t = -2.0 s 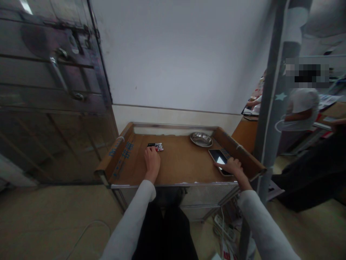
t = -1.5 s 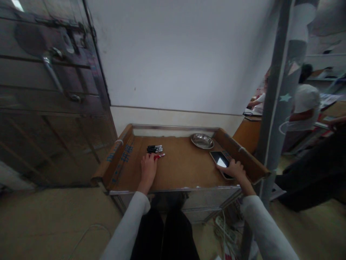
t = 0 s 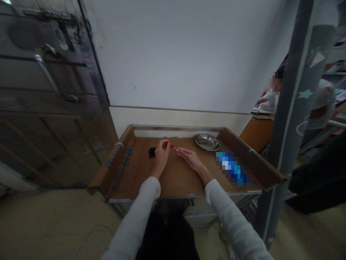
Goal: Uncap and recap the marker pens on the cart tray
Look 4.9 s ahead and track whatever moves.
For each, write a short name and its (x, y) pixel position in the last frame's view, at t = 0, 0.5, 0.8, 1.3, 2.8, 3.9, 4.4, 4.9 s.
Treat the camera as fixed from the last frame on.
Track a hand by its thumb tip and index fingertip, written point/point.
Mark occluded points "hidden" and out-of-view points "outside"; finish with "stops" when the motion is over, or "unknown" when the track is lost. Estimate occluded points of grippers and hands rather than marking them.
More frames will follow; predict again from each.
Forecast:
black-capped marker pen: (155, 155) (155, 155) (155, 155) (155, 155) (173, 154) (176, 155) stops
left hand: (169, 144)/(168, 142) (173, 152)/(175, 153) (174, 153)/(176, 153) (173, 153)/(173, 152) (171, 152)/(170, 148) (171, 157)/(175, 157) (174, 160)/(176, 158) (173, 156)/(174, 155)
right hand: (180, 151)/(179, 149) (179, 158)/(176, 154) (180, 155)/(179, 156) (183, 152)/(180, 154) (175, 153)/(173, 152) (180, 159)/(177, 160) (180, 162)/(178, 158) (182, 155)/(178, 155)

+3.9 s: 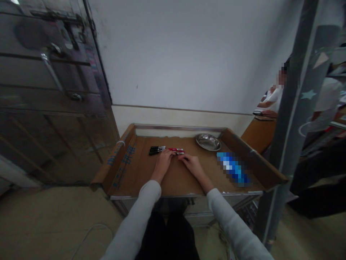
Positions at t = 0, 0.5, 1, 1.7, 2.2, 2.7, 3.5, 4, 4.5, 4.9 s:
black-capped marker pen: (156, 153) (156, 153) (156, 153) (155, 155) (155, 156) (156, 156) (174, 157) (171, 154) (176, 158) (177, 159)
left hand: (172, 156)/(176, 156) (175, 159)/(177, 157) (174, 155)/(175, 155) (156, 158)/(155, 156) (156, 158)/(155, 157) (156, 158)/(155, 157) (175, 158)/(178, 151) (165, 152)/(166, 146) (174, 161)/(177, 160) (172, 160)/(177, 160)

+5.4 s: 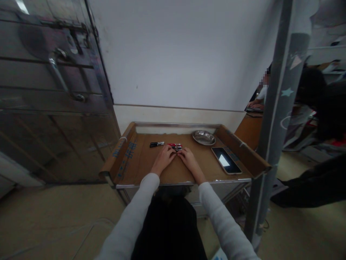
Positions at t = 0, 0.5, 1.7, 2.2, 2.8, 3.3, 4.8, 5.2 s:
black-capped marker pen: (157, 145) (157, 145) (174, 149) (174, 147) (178, 151) (176, 153) stops
black-capped marker pen: (157, 143) (157, 143) (157, 143) (157, 143) (157, 143) (157, 143) (163, 147) (176, 147)
left hand: (174, 154)/(176, 152) (171, 151)/(172, 151) (172, 152)/(175, 149) (172, 148)/(172, 145) (171, 153)/(173, 151) (171, 155)/(175, 153) (162, 149)/(162, 148) (175, 151)/(175, 144)
right hand: (179, 154)/(176, 154) (180, 150)/(178, 151) (178, 148)/(175, 150) (181, 149)/(178, 150) (188, 150)/(187, 150) (179, 156)/(174, 156) (184, 149)/(182, 148) (183, 149)/(179, 149)

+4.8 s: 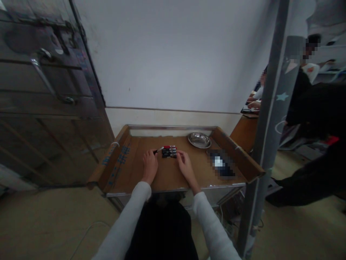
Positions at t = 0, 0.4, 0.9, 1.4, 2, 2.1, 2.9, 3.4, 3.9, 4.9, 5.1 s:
black-capped marker pen: (157, 151) (170, 152) (170, 154) (172, 159) stops
left hand: (156, 154)/(156, 152) (168, 156)/(169, 148) (165, 155)/(165, 151) (165, 161)/(166, 159) (168, 163)/(171, 160) (168, 162)/(170, 162) (152, 158)/(149, 152) (151, 158)/(148, 152) (166, 162)/(168, 161) (168, 158)/(168, 158) (167, 157)/(168, 158)
right hand: (179, 154)/(176, 152) (177, 154)/(173, 153) (177, 155)/(174, 154) (179, 155)/(178, 153) (173, 162)/(171, 162) (174, 162)/(170, 162) (184, 161)/(184, 154) (184, 161)/(185, 155) (181, 161)/(180, 159) (175, 159)/(172, 158) (176, 158)/(174, 157)

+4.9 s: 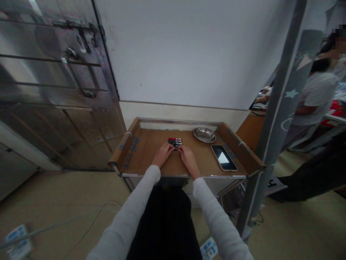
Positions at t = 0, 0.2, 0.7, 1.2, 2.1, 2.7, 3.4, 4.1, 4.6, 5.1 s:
black-capped marker pen: (176, 148) (176, 149) (176, 149) (175, 149) (172, 148) (156, 144) stops
right hand: (180, 150)/(178, 149) (181, 149)/(179, 148) (178, 151)/(175, 150) (188, 150)/(187, 151) (177, 155)/(177, 142) (183, 152)/(180, 146) (180, 151)/(179, 149) stops

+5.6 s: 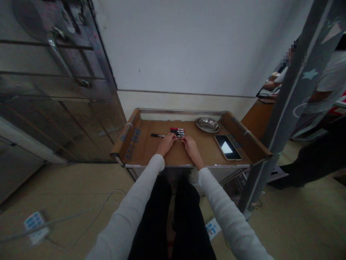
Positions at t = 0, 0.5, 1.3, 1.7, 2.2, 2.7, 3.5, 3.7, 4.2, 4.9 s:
black-capped marker pen: (179, 138) (179, 138) (180, 139) (179, 138) (177, 138) (159, 138) (157, 133) stops
left hand: (176, 139)/(177, 139) (178, 140)/(179, 140) (179, 141)/(180, 139) (177, 139)/(179, 138) (177, 140)/(180, 138) (161, 137)/(161, 138) (174, 136)/(174, 135) (175, 136)/(175, 137) (175, 135)/(179, 135) (179, 139)/(178, 138)
right hand: (184, 140)/(180, 140) (181, 140)/(178, 140) (185, 141)/(183, 141) (184, 141)/(178, 139) (179, 140)/(178, 131) (187, 138)/(183, 133) (182, 137)/(182, 136) (181, 137)/(180, 137) (179, 138)/(176, 137) (186, 138)/(185, 138)

